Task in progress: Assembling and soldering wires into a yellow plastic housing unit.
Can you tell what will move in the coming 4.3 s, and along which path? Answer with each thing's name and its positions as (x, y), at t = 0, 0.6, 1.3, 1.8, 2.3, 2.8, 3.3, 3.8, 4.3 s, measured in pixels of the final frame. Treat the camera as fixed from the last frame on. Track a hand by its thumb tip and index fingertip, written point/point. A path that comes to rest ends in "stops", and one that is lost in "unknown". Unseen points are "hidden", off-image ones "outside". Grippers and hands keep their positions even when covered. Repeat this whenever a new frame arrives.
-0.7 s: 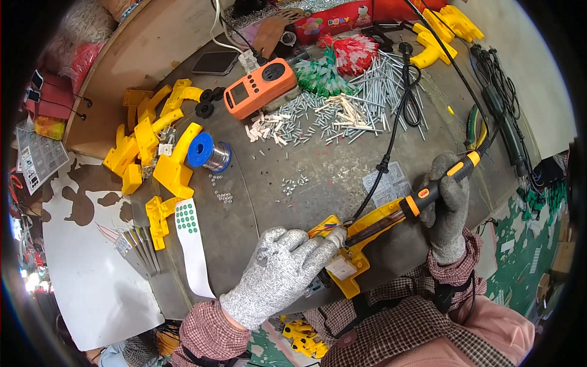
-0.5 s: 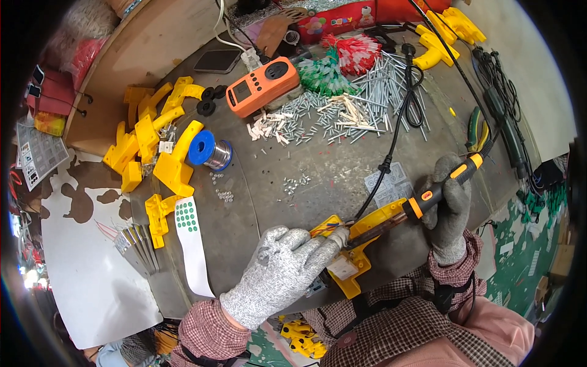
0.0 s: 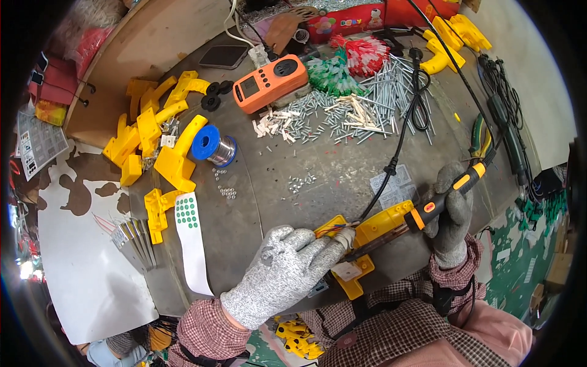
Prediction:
black and orange soldering iron: (427, 211) (426, 210) (423, 206) (425, 205) (422, 203) (419, 199) (418, 195) stops
left hand: (320, 264)/(345, 234) (321, 265)/(335, 246) (315, 265)/(333, 256) (315, 264)/(337, 246) (314, 261)/(330, 243) (291, 289)/(301, 272) (313, 272)/(325, 254) (315, 268)/(330, 249) (319, 263)/(338, 246)
right hand: (455, 194)/(438, 185) (451, 194)/(436, 183) (448, 187)/(433, 183) (452, 185)/(434, 178) (448, 187)/(432, 177) (430, 183)/(429, 179) (437, 184)/(425, 161) stops

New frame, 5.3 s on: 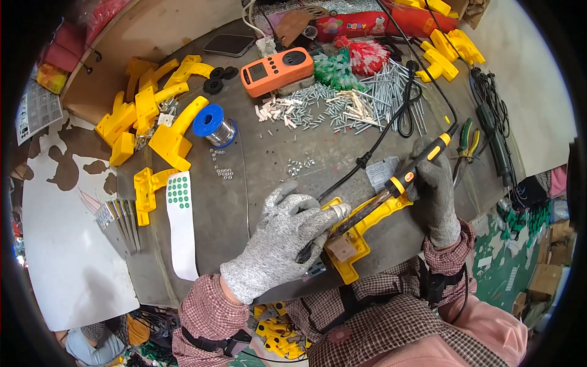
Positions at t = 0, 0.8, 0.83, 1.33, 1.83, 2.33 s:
black and orange soldering iron: (405, 177) (399, 168) (399, 169) (449, 156) (392, 48) (315, 45)
left hand: (316, 235)/(343, 209) (317, 241)/(346, 213) (318, 242)/(348, 215) (323, 243)/(350, 221) (316, 245)/(350, 224) (318, 244)/(345, 219)
right hand: (420, 160)/(414, 154) (413, 150)/(404, 139) (413, 150)/(404, 139) (463, 138)/(462, 136) (399, 69)/(391, 48) (342, 62)/(339, 33)

